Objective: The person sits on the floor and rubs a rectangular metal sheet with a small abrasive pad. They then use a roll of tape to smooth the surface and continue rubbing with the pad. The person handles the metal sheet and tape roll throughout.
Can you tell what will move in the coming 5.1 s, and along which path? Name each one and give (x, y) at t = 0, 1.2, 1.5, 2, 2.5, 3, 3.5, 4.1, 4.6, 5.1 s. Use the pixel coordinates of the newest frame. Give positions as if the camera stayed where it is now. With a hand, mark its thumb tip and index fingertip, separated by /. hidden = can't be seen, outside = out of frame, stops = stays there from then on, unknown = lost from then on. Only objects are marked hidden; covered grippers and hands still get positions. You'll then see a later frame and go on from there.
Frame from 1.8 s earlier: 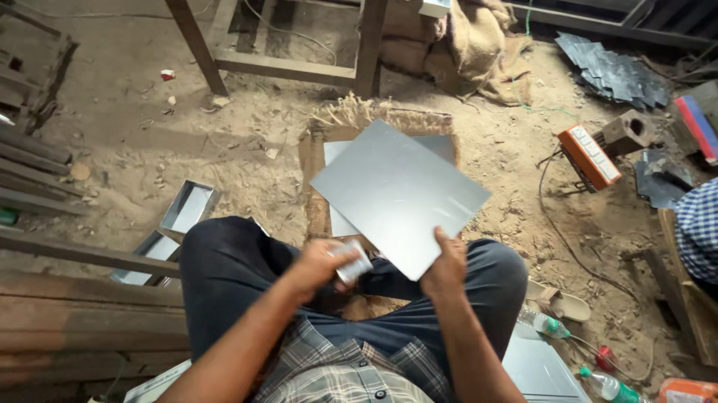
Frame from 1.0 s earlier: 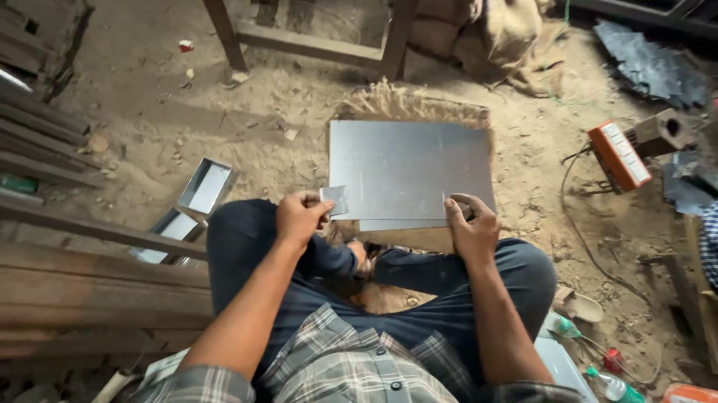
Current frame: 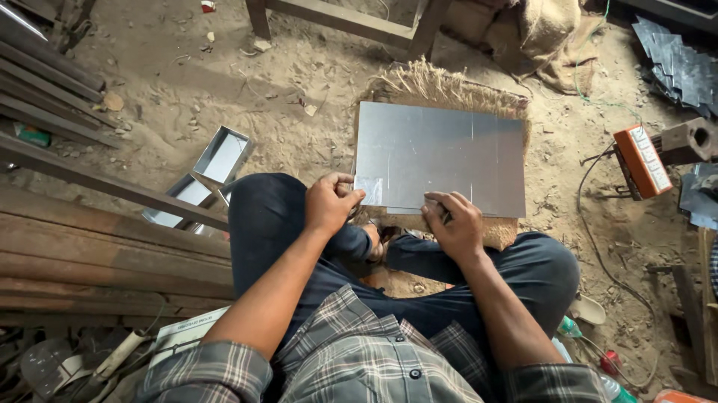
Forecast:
rectangular metal sheet: (440, 158) (434, 157) (434, 156) (435, 156) (435, 156) (435, 156) (432, 153) (425, 147) (430, 147) (430, 152)
round green and yellow abrasive disc: (444, 214) (461, 206) (460, 205) (462, 204) (467, 197) (453, 198) (400, 184) (390, 189) (388, 172) (387, 202)
left hand: (363, 192)/(350, 181) (361, 202)/(350, 190) (358, 201)/(351, 191) (353, 201)/(348, 195) (351, 200)/(347, 196) (348, 181)/(347, 190) (370, 184)/(367, 190) (366, 182)/(366, 189) (367, 183)/(368, 187) (366, 182)/(367, 183)
right hand: (424, 206)/(428, 193) (441, 196)/(446, 184) (441, 194)/(446, 184) (462, 195)/(466, 171) (455, 197)/(470, 174) (446, 199)/(443, 197) (393, 181)/(396, 187) (383, 181)/(388, 188) (383, 171)/(389, 180) (381, 194)/(385, 203)

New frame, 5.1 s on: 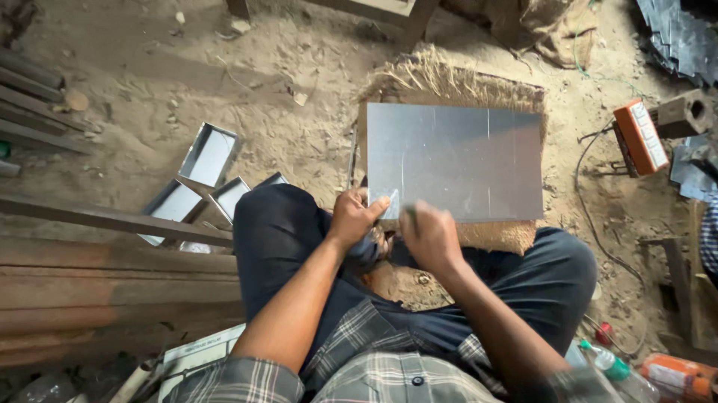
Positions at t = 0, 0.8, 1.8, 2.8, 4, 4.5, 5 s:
rectangular metal sheet: (454, 162) (469, 167) (465, 163) (455, 158) stops
round green and yellow abrasive disc: (409, 217) (428, 253) (427, 248) (412, 181) (408, 184) (402, 236) (402, 172)
left hand: (386, 196)/(385, 196) (389, 221)/(383, 177) (386, 197)/(371, 176) (386, 197)/(377, 198) (385, 196)/(371, 200) (386, 194)/(370, 200) (387, 195)/(378, 196)
right hand: (403, 209)/(406, 217) (419, 251)/(427, 252) (420, 243)/(423, 241) (406, 176)/(412, 188) (403, 185)/(410, 193) (401, 226)/(403, 232) (397, 176)/(401, 168)

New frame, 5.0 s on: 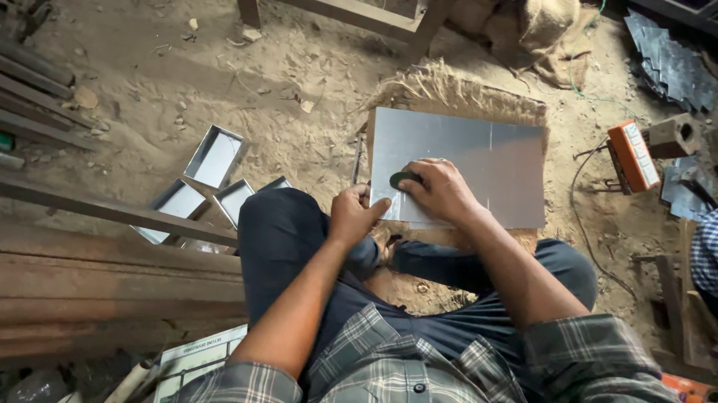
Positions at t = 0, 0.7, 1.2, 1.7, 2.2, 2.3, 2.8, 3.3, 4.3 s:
rectangular metal sheet: (458, 170) (452, 169) (452, 172) (454, 169) (456, 169) (457, 167) (459, 174) (474, 194) (465, 155)
small square metal piece: (386, 206) (382, 207) (381, 210) (383, 206) (386, 205) (386, 203) (387, 206) (406, 225) (387, 190)
round green and yellow abrasive disc: (405, 180) (380, 182) (371, 184) (377, 183) (400, 183) (395, 180) (454, 192) (470, 242) (507, 203)
left hand: (389, 202)/(380, 203) (387, 203)/(366, 210) (385, 202)/(373, 207) (388, 201)/(370, 208) (388, 199)/(372, 209) (387, 200)/(375, 206) (388, 202)/(377, 207) (400, 214)/(399, 223) (385, 189)/(385, 191)
right hand: (401, 184)/(405, 176) (375, 185)/(377, 181) (374, 187)/(376, 183) (377, 187)/(379, 183) (388, 184)/(389, 180) (386, 184)/(387, 181) (450, 194)/(452, 195) (467, 243)/(462, 237) (506, 201)/(513, 185)

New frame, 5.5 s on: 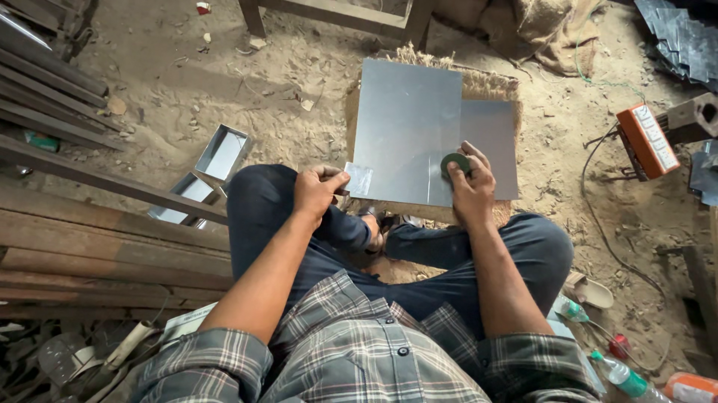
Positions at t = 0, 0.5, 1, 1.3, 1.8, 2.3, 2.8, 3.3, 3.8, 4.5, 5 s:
rectangular metal sheet: (406, 133) (407, 132) (406, 131) (407, 132) (406, 131) (407, 130) (397, 130) stops
round green and yellow abrasive disc: (455, 168) (454, 168) (452, 167) (453, 168) (452, 166) (455, 166) (412, 177) (377, 166) (381, 191) (379, 170) (377, 177)
left hand: (347, 176)/(344, 177) (355, 180)/(347, 181) (355, 180)/(348, 181) (363, 198)/(350, 177) (357, 195)/(350, 171) (357, 194)/(351, 170) (356, 178)/(338, 181) stops
right hand: (452, 165)/(450, 162) (451, 164)/(453, 160) (450, 165)/(452, 159) (450, 165)/(452, 159) (449, 163)/(451, 158) (451, 163)/(452, 159) (406, 175)/(408, 177) (372, 162)/(379, 170) (375, 187)/(377, 194) (375, 169)/(380, 184) (372, 175)/(378, 189)

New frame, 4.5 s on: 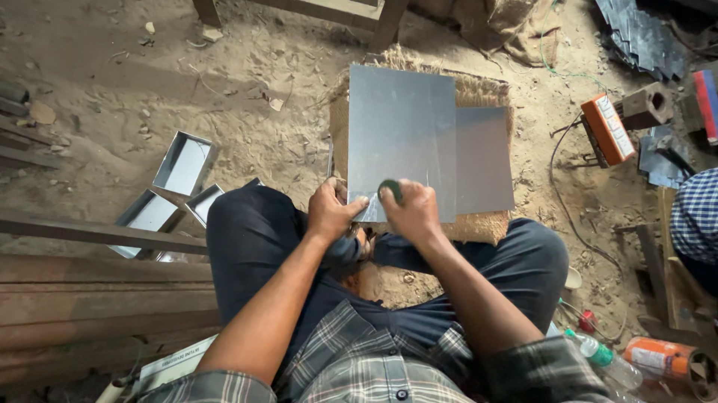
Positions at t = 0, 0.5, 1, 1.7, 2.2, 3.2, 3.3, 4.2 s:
rectangular metal sheet: (403, 144) (401, 144) (398, 148) (394, 138) (387, 140) (395, 139) (397, 141) (399, 144)
round green and yellow abrasive disc: (389, 191) (387, 198) (392, 192) (367, 177) (340, 183) (345, 182) (348, 183) (383, 245)
right hand: (385, 190)/(390, 206) (382, 196)/(388, 210) (385, 196)/(388, 192) (355, 183)/(355, 179) (345, 185)/(346, 182) (346, 185)/(347, 183) (345, 186)/(347, 183) (379, 254)/(390, 266)

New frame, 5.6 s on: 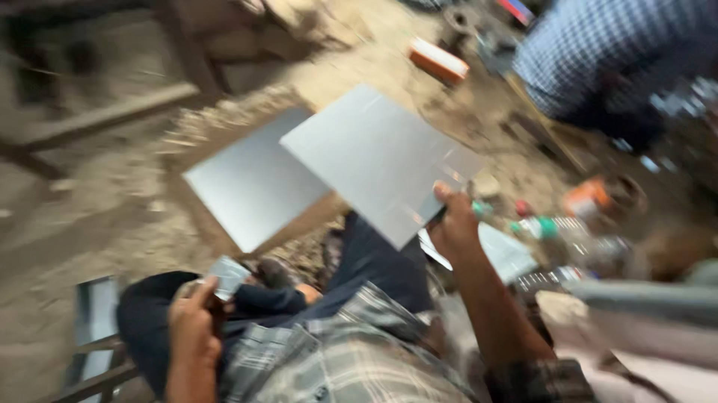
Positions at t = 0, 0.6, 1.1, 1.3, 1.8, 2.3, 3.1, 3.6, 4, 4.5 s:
rectangular metal sheet: (379, 163) (491, 255) (466, 257) stops
small square metal piece: (228, 276) (230, 265) (233, 236) (236, 234) (238, 239) (235, 240) (251, 238) stops
round green and yellow abrasive disc: hidden hidden (509, 280) (497, 270) (408, 239) (292, 199) (303, 202) (299, 197) stops
left hand: (214, 279)/(211, 282) (216, 270)/(213, 272) (222, 238)/(218, 240) (226, 238)/(221, 240) (233, 248)/(216, 238) (227, 255)/(210, 243) (268, 247)/(237, 226) (266, 246)/(241, 229) stops
right hand: (442, 191)/(435, 177) (503, 254)/(503, 256) (509, 262)/(505, 264) (499, 256)/(495, 258) (370, 217)/(357, 205) (295, 241)/(288, 204) (309, 233)/(306, 213) (301, 238)/(305, 190) outside/(427, 191) unknown

